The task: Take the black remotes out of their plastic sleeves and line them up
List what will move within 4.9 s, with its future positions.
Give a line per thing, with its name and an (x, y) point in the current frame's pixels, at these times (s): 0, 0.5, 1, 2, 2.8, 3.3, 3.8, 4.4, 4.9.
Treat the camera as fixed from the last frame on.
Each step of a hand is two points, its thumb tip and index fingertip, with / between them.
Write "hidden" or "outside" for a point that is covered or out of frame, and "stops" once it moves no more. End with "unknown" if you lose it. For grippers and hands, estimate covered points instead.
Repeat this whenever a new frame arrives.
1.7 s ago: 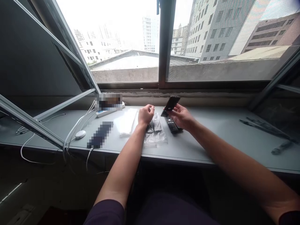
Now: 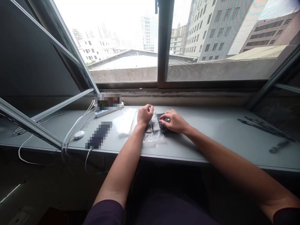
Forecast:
black remote control: (157, 126) (157, 127) (157, 126) (161, 117) stops
clear plastic sleeve: (158, 131) (158, 131) (158, 130) (161, 117) (161, 114) (162, 117) (162, 118) (159, 115) (156, 111)
left hand: (152, 107)/(153, 109) (153, 107)/(153, 109) (153, 107)/(154, 109) (152, 106)/(153, 108) (156, 104)/(152, 101) (152, 102)/(155, 104) (153, 101)/(156, 107) (152, 101)/(150, 109) (152, 101)/(151, 109)
right hand: (160, 122)/(159, 121) (157, 131)/(157, 132) (156, 131)/(156, 130) (162, 111)/(164, 113) (161, 112)/(159, 112) (158, 119)/(159, 121) (158, 120)/(159, 123) (159, 118)/(159, 121) (159, 118)/(158, 119)

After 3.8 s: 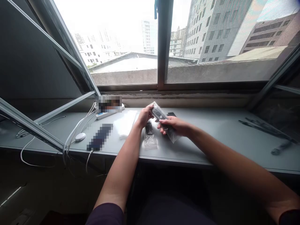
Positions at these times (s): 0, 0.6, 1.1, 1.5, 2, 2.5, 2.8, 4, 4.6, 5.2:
black remote control: (162, 119) (161, 118) (161, 117) (161, 117) (161, 118) (163, 118) (162, 118) (168, 115) (163, 138) (163, 131)
clear plastic sleeve: (163, 120) (160, 116) (157, 112) (155, 110) (154, 109) (155, 106) (153, 106) (150, 109) (149, 118) (149, 113)
left hand: (154, 103)/(156, 108) (153, 103)/(151, 111) (152, 103)/(152, 110) (149, 103)/(151, 109) (151, 104)/(150, 111) (153, 104)/(156, 110) (153, 105)/(155, 110) (149, 104)/(152, 105) (146, 102)/(152, 102) (146, 103)/(151, 102)
right hand: (159, 122)/(159, 125) (159, 120)/(159, 123) (160, 119)/(159, 121) (159, 120)/(159, 122) (159, 120)/(158, 122) (160, 118)/(159, 121) (159, 119)/(158, 120) (164, 114)/(160, 114) (164, 142)/(164, 143) (161, 135)/(163, 136)

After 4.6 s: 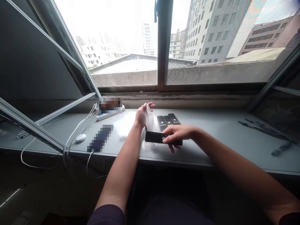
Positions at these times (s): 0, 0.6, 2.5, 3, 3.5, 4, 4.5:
black remote control: (163, 139) (163, 132) (163, 127) (168, 117) (168, 115) stops
clear plastic sleeve: (150, 119) (150, 114) hidden (127, 125) stops
right hand: (164, 143)/(165, 144) (162, 136)/(163, 137) (162, 129)/(160, 130) (164, 114)/(161, 116) (168, 111)/(165, 111) (168, 110)/(165, 112) (169, 109)/(162, 110)

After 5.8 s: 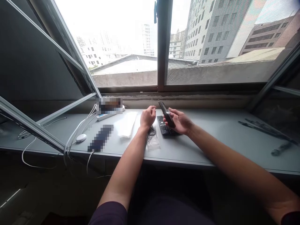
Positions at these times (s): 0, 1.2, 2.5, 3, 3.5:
black remote control: (167, 115) (168, 117) (166, 115) (163, 120) (163, 121)
right hand: (169, 109)/(165, 112) (168, 109)/(164, 112) (165, 116)/(163, 114) (165, 118)/(164, 105) (165, 120)/(168, 106)

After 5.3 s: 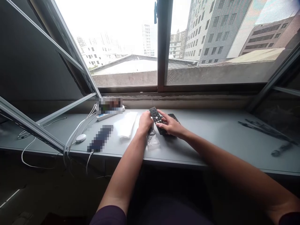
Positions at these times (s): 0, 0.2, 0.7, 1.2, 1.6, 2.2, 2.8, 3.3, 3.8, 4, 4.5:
black remote control: (158, 121) (158, 121) (157, 124) (157, 126) (157, 127) (156, 128) stops
black remote control: (151, 131) (151, 131) (151, 131) (151, 131) (150, 130) (154, 126) (160, 117) (162, 120) (162, 121) stops
clear plastic sleeve: (153, 137) (153, 137) (153, 137) (153, 137) (151, 137) (155, 129) (161, 118) (163, 123) (163, 123) (162, 120) (158, 114)
left hand: (153, 118)/(155, 117) (149, 118)/(153, 112) (149, 115)/(151, 111) (149, 117)/(150, 113) (150, 118)/(149, 114) (144, 110)/(149, 107) (147, 103)/(151, 104) (156, 104)/(160, 107) stops
right hand: (157, 123)/(156, 110) (158, 121)/(155, 115) (154, 131)/(153, 123) (154, 132)/(154, 126) (154, 130)/(155, 127) (157, 121)/(153, 119) (163, 118)/(158, 115) (159, 121)/(159, 124) stops

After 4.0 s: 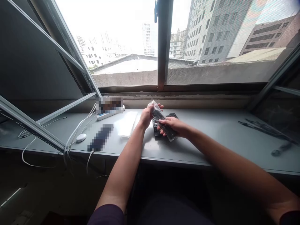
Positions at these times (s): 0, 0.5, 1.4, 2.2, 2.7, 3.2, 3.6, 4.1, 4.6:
black remote control: (163, 121) (164, 122) (167, 121) (170, 120) (166, 133) (166, 130) (168, 121) (171, 117) (171, 116)
clear plastic sleeve: (162, 119) (158, 114) (157, 107) (152, 110) (148, 115) (148, 118) (147, 128) (146, 127) (128, 115)
left hand: (154, 102)/(160, 106) (156, 104)/(160, 107) (160, 107)/(160, 113) (156, 105)/(157, 105) (146, 105)/(149, 105) (150, 110)/(147, 108) (149, 119)/(146, 113) (148, 118)/(147, 112) (130, 109)/(127, 104)
right hand: (158, 121)/(159, 125) (159, 120)/(160, 124) (160, 118)/(160, 124) (162, 116)/(160, 118) (161, 135)/(158, 137) (160, 129)/(156, 130) (164, 113)/(160, 118) (172, 110)/(164, 111) (171, 109)/(165, 111)

